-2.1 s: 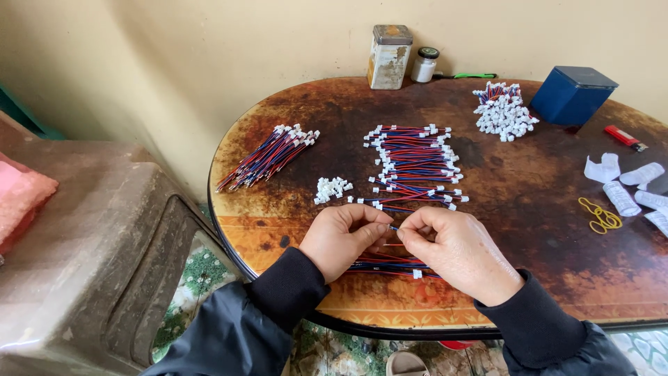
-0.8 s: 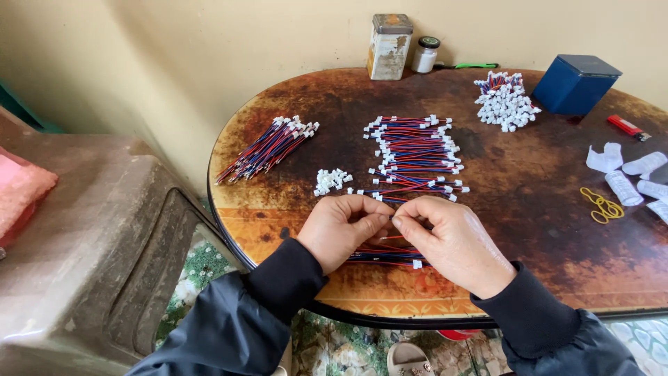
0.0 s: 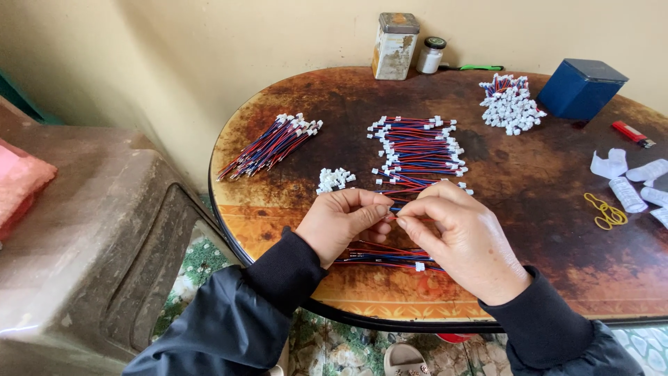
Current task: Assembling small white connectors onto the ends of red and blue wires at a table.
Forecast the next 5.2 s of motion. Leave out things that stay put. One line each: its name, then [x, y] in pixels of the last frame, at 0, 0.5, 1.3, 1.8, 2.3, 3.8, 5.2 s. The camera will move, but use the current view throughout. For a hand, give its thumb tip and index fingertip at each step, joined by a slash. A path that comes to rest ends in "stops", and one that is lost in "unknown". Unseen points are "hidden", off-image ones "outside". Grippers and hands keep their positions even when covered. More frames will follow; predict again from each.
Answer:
red and blue wire set: [400, 210] [400, 215] [400, 215] [412, 198] [419, 202] hidden hidden
red and blue wire set: hidden hidden hidden [396, 250] [414, 249] [422, 214] [405, 209]
small white connector: [389, 209] [389, 212] [393, 214] [381, 197] [381, 197] hidden hidden
left hand: [388, 208]/[391, 206] [387, 211]/[391, 209] [391, 214]/[395, 213] [376, 191]/[380, 189] [407, 254]/[403, 245] [393, 208]/[393, 214] [392, 203]/[395, 213]
right hand: [405, 221]/[404, 220] [408, 217]/[410, 223] [401, 217]/[405, 222] [422, 212]/[420, 206] [438, 251]/[436, 243] [457, 217]/[456, 219] [419, 213]/[415, 225]

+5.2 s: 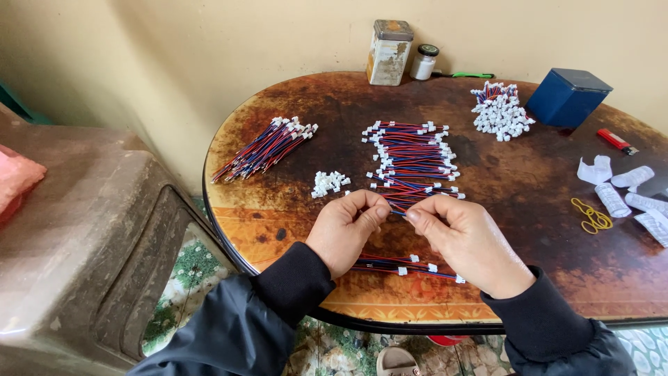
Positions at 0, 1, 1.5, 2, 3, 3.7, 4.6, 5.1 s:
red and blue wire set: [400, 211] [401, 218] [400, 220] [400, 220] [403, 224] [403, 228] [402, 232] [398, 227]
small white connector: hidden hidden hidden hidden [376, 202] [388, 225] [390, 230] [389, 224]
left hand: [386, 206]/[389, 215] [389, 215]/[391, 218] [384, 203]/[393, 214] [326, 196]/[332, 191] [372, 210]/[373, 207] [386, 226]/[390, 221] [390, 229]/[394, 222] [392, 220]/[396, 217]
right hand: [413, 216]/[409, 227] [412, 220]/[410, 227] [412, 220]/[409, 227] [412, 227]/[407, 231] [413, 229]/[407, 233] [410, 238]/[407, 241] [407, 238]/[405, 241] [402, 230]/[399, 233]

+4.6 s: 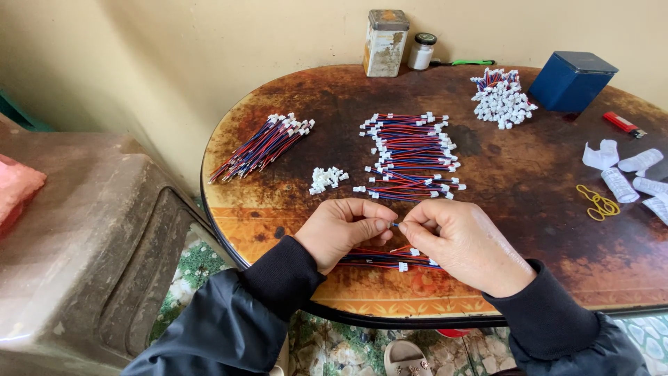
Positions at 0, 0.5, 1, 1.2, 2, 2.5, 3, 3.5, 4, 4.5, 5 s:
red and blue wire set: [400, 227] [396, 222] [396, 216] [401, 219] [397, 213] [396, 212] [395, 213] [395, 210] [398, 193] [407, 198] hidden
red and blue wire set: hidden hidden hidden hidden hidden hidden hidden hidden [376, 252] [395, 250] [397, 223]
small white connector: [389, 225] [388, 219] [387, 213] [385, 214] [386, 213] [385, 212] [387, 212] [389, 209] hidden hidden hidden
left hand: [389, 224]/[393, 217] [391, 214]/[395, 211] [383, 210]/[389, 208] [381, 211]/[388, 209] [381, 210]/[387, 209] [381, 210]/[387, 207] [383, 210]/[389, 207] [382, 205]/[388, 204] [375, 190]/[382, 189] [390, 254]/[386, 245] [385, 250]/[376, 222]
right hand: [406, 232]/[404, 236] [401, 225]/[398, 228] [399, 219]/[392, 222] [395, 232]/[398, 234] [403, 217]/[407, 223] [399, 215]/[405, 221] [396, 214]/[401, 221] [397, 211]/[400, 215] [407, 214]/[407, 208] [415, 251]/[413, 247] [427, 236]/[426, 227]

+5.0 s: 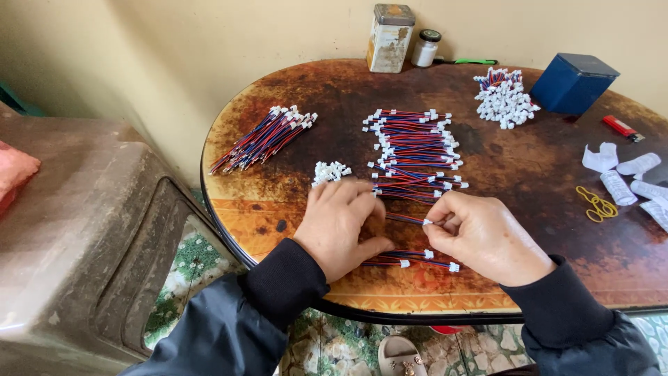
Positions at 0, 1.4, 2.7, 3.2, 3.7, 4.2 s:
left hand: [388, 246]/[379, 217] [387, 215]/[386, 224] [383, 207]/[388, 211] [306, 182]/[332, 172] [347, 182]/[344, 180] [360, 197]/[366, 188]
right hand: [429, 233]/[428, 224] [400, 222]/[398, 215] [405, 215]/[401, 214] [409, 217]/[410, 227] [410, 219]/[409, 229] [414, 226]/[411, 226]

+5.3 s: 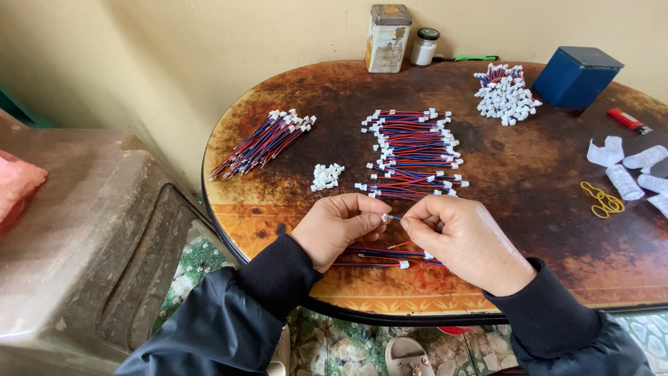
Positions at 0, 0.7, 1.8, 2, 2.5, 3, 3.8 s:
right hand: [410, 226]/[407, 229] [405, 228]/[405, 233] [405, 227]/[400, 229] [404, 221]/[394, 211] [403, 218]/[406, 222] stops

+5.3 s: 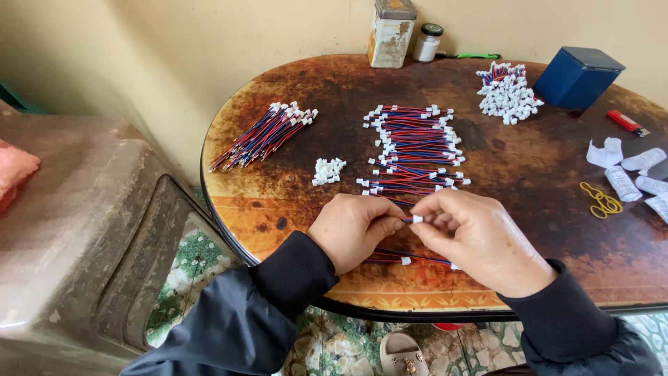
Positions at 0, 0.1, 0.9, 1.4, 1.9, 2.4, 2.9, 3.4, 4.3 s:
red and blue wire set: [404, 219] [407, 217] [397, 211] [396, 205] [399, 204] [399, 207] stops
left hand: [398, 222]/[405, 221] [406, 223]/[406, 224] [387, 213]/[390, 218] [384, 206]/[388, 209] [388, 202]/[389, 207] [392, 202]/[393, 201] [365, 190]/[368, 189] [328, 183]/[338, 175] [367, 198]/[367, 196]
right hand: [417, 228]/[416, 225] [410, 226]/[408, 221] [400, 218]/[402, 222] [409, 212]/[402, 218] [412, 206]/[404, 211] [406, 211]/[400, 212] [402, 216]/[399, 217] [404, 216]/[400, 217] [407, 220]/[403, 221]

